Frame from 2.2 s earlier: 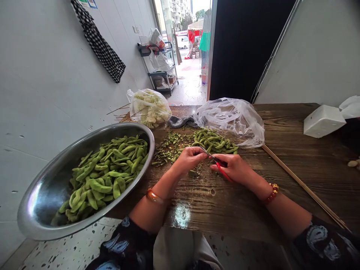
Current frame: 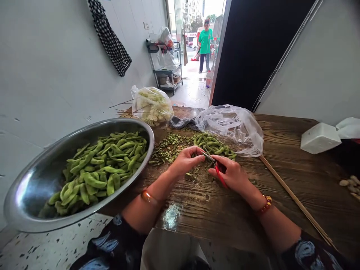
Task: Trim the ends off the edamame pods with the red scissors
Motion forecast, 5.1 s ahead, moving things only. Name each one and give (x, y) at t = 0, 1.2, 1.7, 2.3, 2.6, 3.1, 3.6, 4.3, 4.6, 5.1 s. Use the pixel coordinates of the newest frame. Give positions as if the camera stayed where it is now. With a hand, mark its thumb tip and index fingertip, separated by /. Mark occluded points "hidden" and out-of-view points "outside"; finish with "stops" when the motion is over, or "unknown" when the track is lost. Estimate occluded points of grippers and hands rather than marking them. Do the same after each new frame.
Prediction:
red-handled scissors: (215, 165) (219, 164) (218, 166) (223, 163) (225, 162) (222, 164) (221, 165) (216, 166) stops
green edamame pod: (202, 154) (204, 153) (207, 159) (191, 154) hidden hidden hidden hidden hidden hidden
green edamame pod: hidden hidden hidden hidden hidden hidden (198, 151) (201, 156) (201, 155) (202, 159)
left hand: (208, 157)/(206, 156) (204, 153)/(202, 153) (210, 158)/(206, 159) (197, 146)/(193, 150) (199, 150)/(198, 150) (201, 154)/(202, 154) (203, 150)/(200, 150) (207, 155)/(204, 156) (207, 156)/(203, 156) (212, 163)/(205, 163)
right hand: (210, 170)/(210, 158) (212, 166)/(213, 155) (210, 170)/(212, 157) (214, 164)/(215, 155) (216, 161)/(216, 153) (215, 163)/(214, 153) (213, 165)/(213, 155) (210, 170)/(210, 159) (210, 171)/(209, 160) (209, 172)/(208, 161)

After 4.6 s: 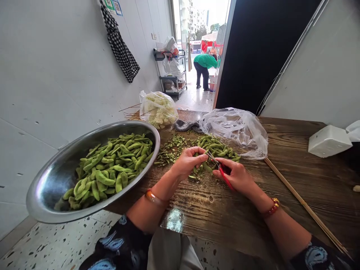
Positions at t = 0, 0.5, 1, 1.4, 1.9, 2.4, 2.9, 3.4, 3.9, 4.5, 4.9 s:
red-handled scissors: (219, 167) (219, 169) (218, 168) (218, 168) (219, 169) (218, 168) (226, 165) (225, 164) (228, 164) stops
left hand: (210, 156)/(207, 157) (215, 163)/(209, 164) (214, 162)/(207, 164) (216, 164)/(212, 164) (214, 163)/(210, 164) (211, 163)/(210, 164) (205, 151)/(203, 151) (206, 153)/(205, 152) (210, 162)/(214, 161) (213, 164)/(215, 165) (214, 166)/(215, 165)
right hand: (213, 171)/(213, 161) (212, 173)/(212, 162) (212, 172)/(211, 164) (211, 171)/(211, 160) (212, 171)/(212, 166) (212, 171)/(212, 166) (217, 164)/(216, 159) stops

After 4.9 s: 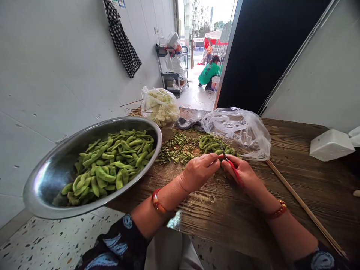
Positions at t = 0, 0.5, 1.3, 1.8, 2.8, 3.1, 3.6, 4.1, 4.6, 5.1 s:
red-handled scissors: (229, 162) (231, 162) (246, 158) (254, 153) (238, 155) (231, 161) (224, 167) (223, 168) (223, 167) (226, 165)
handful of green edamame pods: (220, 159) (216, 154) (146, 131) hidden hidden hidden hidden hidden hidden hidden
green edamame pod: hidden hidden hidden hidden (218, 150) (212, 157) (214, 159) (214, 163) (215, 160) (211, 151)
left hand: (216, 165)/(218, 165) (212, 156)/(213, 155) (151, 132)/(152, 125) (197, 147)/(197, 146) (217, 150)/(216, 152) (212, 152)/(214, 154) (219, 159)/(218, 160) (220, 163)/(219, 164) (219, 161)/(217, 161) (208, 149)/(206, 147)
right hand: (220, 163)/(217, 159) (224, 159)/(219, 160) (239, 155)/(233, 153) (251, 146)/(242, 146) (231, 156)/(229, 150) (223, 162)/(223, 154) (217, 171)/(217, 158) (216, 172)/(217, 159) (217, 169)/(217, 159) (219, 167)/(220, 155)

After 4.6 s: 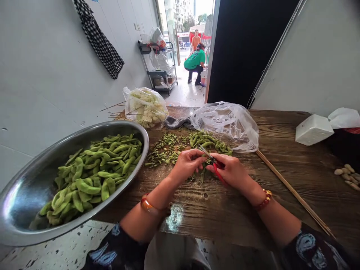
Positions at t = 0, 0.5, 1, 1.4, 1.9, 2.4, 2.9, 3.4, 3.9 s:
red-handled scissors: (214, 164) (217, 161) (217, 162) (216, 163) (216, 166) (217, 165) (221, 160) (219, 161) (215, 163)
green edamame pod: (205, 158) (200, 150) (204, 155) (203, 153) (201, 153) (204, 155) (188, 154) hidden hidden
left hand: (209, 159)/(207, 158) (196, 148)/(195, 146) (206, 155)/(203, 155) (204, 153)/(201, 154) (200, 150)/(198, 152) (203, 152)/(201, 154) (189, 145)/(189, 148) (200, 163)/(198, 163) (204, 155)/(199, 154)
right hand: (208, 167)/(208, 156) (209, 164)/(210, 152) (209, 164)/(211, 154) (209, 165)/(209, 156) (208, 168)/(206, 164) (208, 167)/(208, 159) (212, 161)/(211, 155) (211, 163)/(210, 156) (208, 168)/(208, 158)

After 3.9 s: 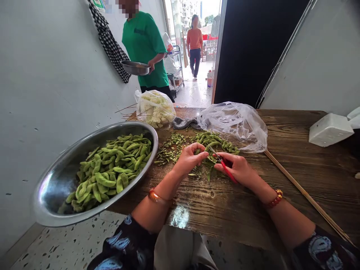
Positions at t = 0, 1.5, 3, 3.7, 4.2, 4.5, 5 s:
left hand: (211, 153)/(206, 153) (208, 150)/(207, 151) (194, 145)/(194, 148) (191, 152)/(191, 153) (205, 153)/(199, 153) (215, 159)/(209, 161) (214, 159)/(214, 160)

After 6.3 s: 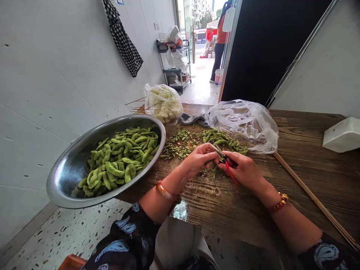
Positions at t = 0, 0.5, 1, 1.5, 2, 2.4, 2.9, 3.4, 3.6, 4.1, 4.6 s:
red-handled scissors: (226, 161) (231, 157) (232, 158) (231, 158) (234, 156) (238, 153) (237, 152) (236, 152) (237, 153) (239, 153) (230, 161)
green edamame pod: (214, 157) (189, 145) hidden hidden hidden hidden hidden hidden hidden hidden hidden
green edamame pod: hidden hidden hidden hidden hidden (219, 160) (221, 161) (220, 171) (220, 170) (224, 164) (218, 154)
left hand: (220, 154)/(218, 154) (196, 134)/(195, 139) (196, 149)/(193, 148) (198, 156)/(203, 151) (207, 154)/(204, 156) (216, 164)/(214, 165) (222, 154)/(220, 160) (226, 163)/(228, 175) (227, 167)/(226, 173) (228, 169)/(222, 168) (222, 151)/(217, 155)
right hand: (220, 166)/(219, 155) (224, 159)/(224, 150) (224, 159)/(226, 149) (223, 160)/(226, 150) (226, 158)/(227, 148) (227, 156)/(227, 144) (228, 156)/(226, 147) (225, 160)/(225, 148) (225, 161)/(225, 148) (227, 160)/(226, 147) (222, 164)/(222, 150)

